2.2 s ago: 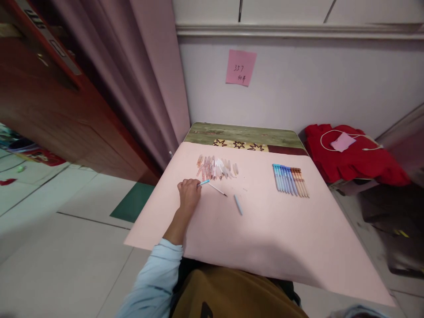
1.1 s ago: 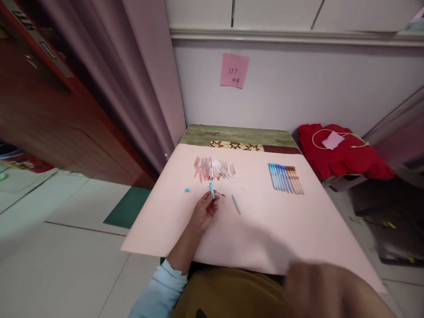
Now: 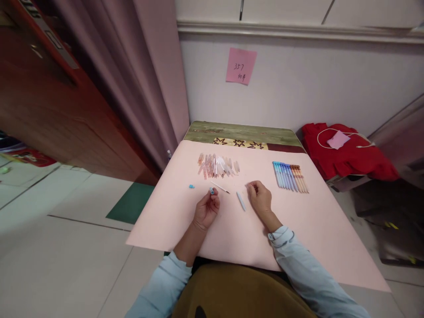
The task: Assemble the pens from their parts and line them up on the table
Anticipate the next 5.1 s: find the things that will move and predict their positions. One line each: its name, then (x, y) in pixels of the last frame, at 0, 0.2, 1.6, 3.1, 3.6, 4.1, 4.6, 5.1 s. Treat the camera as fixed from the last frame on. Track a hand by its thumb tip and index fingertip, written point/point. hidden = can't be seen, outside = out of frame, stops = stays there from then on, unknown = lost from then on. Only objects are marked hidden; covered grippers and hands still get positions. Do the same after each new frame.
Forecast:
right hand: (251, 186)/(250, 187) (252, 185)/(251, 186) (245, 182)/(244, 183) (249, 183)/(248, 182) (248, 189)/(248, 190) (233, 194)/(233, 197) (227, 200)/(228, 202) (240, 193)/(241, 196)

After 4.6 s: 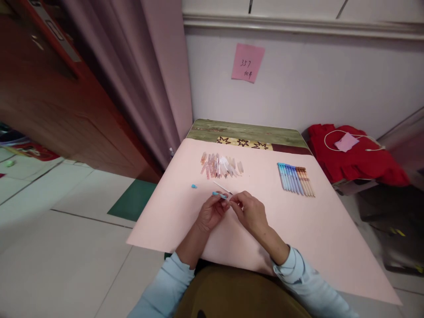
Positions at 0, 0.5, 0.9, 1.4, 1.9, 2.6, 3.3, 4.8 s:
light blue pen top section: (219, 195) (219, 195) (220, 194) (239, 192) (226, 193) (218, 187) (218, 188) (227, 194)
left hand: (221, 196)/(222, 195) (221, 196)/(222, 195) (221, 194)/(222, 193) (246, 197)/(243, 195) (228, 194)/(228, 192) (219, 189)/(220, 188) (219, 188)/(220, 188) (229, 195)/(229, 195)
right hand: (231, 202)/(232, 204) (244, 195)/(245, 198) (253, 190)/(252, 189) (245, 193)/(241, 194) (253, 184)/(253, 187) (246, 153)/(245, 154) (236, 139)/(237, 142) (241, 199)/(239, 200)

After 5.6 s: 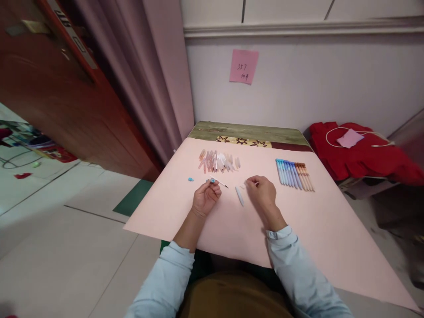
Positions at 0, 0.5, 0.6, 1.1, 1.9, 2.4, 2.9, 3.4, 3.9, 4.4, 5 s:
light blue pen top section: (213, 181) (213, 181) (213, 181) (211, 181) (211, 178) (210, 181) (210, 182) (210, 180) (209, 179) (207, 178) (205, 178)
pale blue pen barrel: (239, 196) (239, 196) (239, 196) hidden hidden hidden hidden (239, 196) (238, 193) (241, 187) (227, 186)
right hand: (250, 181)/(249, 182) (246, 187)/(245, 190) (246, 184)/(245, 186) (232, 184)/(233, 182) (219, 182)/(217, 183) (215, 182)/(214, 183) (215, 174)/(218, 177) (242, 192)/(244, 194) (240, 196)/(243, 196) (242, 191)/(243, 192) (226, 188)/(229, 188)

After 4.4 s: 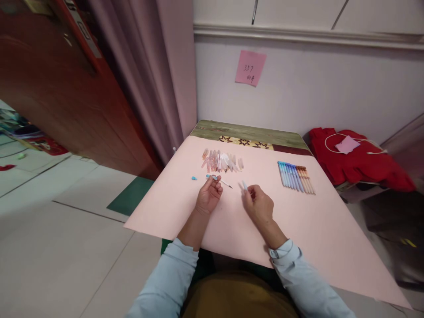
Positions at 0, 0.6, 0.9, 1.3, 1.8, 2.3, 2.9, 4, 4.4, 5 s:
light blue pen top section: (213, 178) (210, 177) (211, 177) (211, 176) (211, 177) (214, 177) (209, 177) (217, 178) (224, 181) (217, 178)
pale blue pen barrel: (245, 187) (230, 186) (236, 186) (230, 180) (228, 176) (236, 188) (246, 193) (233, 191) stops
thin white ink refill: (226, 184) (227, 182) (228, 181) (222, 174) (223, 179) (224, 184) (227, 183) hidden hidden hidden
left hand: (212, 177)/(214, 178) (211, 177)/(214, 177) (211, 177)/(214, 177) (212, 176)/(214, 177) (212, 176)/(214, 177) (215, 177)/(217, 178) (208, 176)/(211, 176) (217, 179)/(220, 179) (225, 183)/(230, 183) (220, 180)/(223, 179)
right hand: (248, 191)/(248, 192) (231, 188)/(233, 188) (235, 189)/(237, 188) (230, 181)/(232, 176) (230, 177)/(233, 177) (231, 190)/(232, 193) (248, 192)/(248, 196) (239, 196)/(239, 192) (236, 195)/(238, 194) (246, 185)/(248, 187)

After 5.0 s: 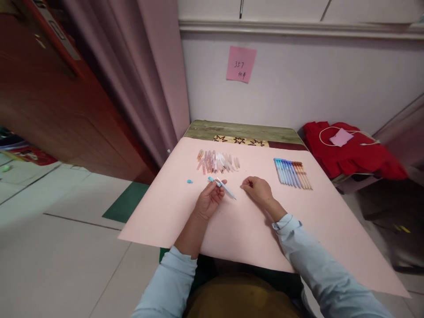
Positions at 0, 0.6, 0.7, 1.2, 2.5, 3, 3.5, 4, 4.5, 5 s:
pale blue pen barrel: (228, 192) (228, 191) (228, 190) (228, 190) (226, 186) (232, 187) (230, 187) (234, 186) (236, 190) (238, 189)
right hand: (244, 186)/(245, 187) (239, 171)/(238, 172) (238, 172)/(238, 172) (239, 145)/(239, 148) (228, 191)/(229, 186) (234, 191)/(235, 189) (235, 193)/(235, 192) (238, 191)/(238, 191) (241, 193)/(240, 194) (240, 191)/(241, 190)

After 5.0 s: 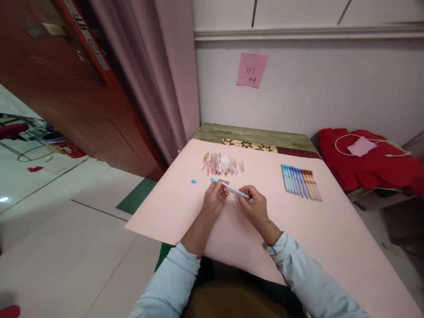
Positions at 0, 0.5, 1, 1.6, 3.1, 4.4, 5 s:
right hand: (240, 195)/(242, 193) (241, 195)/(242, 194) (242, 194)/(243, 194) (240, 195)/(241, 195) (239, 192)/(237, 203) (237, 196)/(238, 196) (237, 195)/(236, 196)

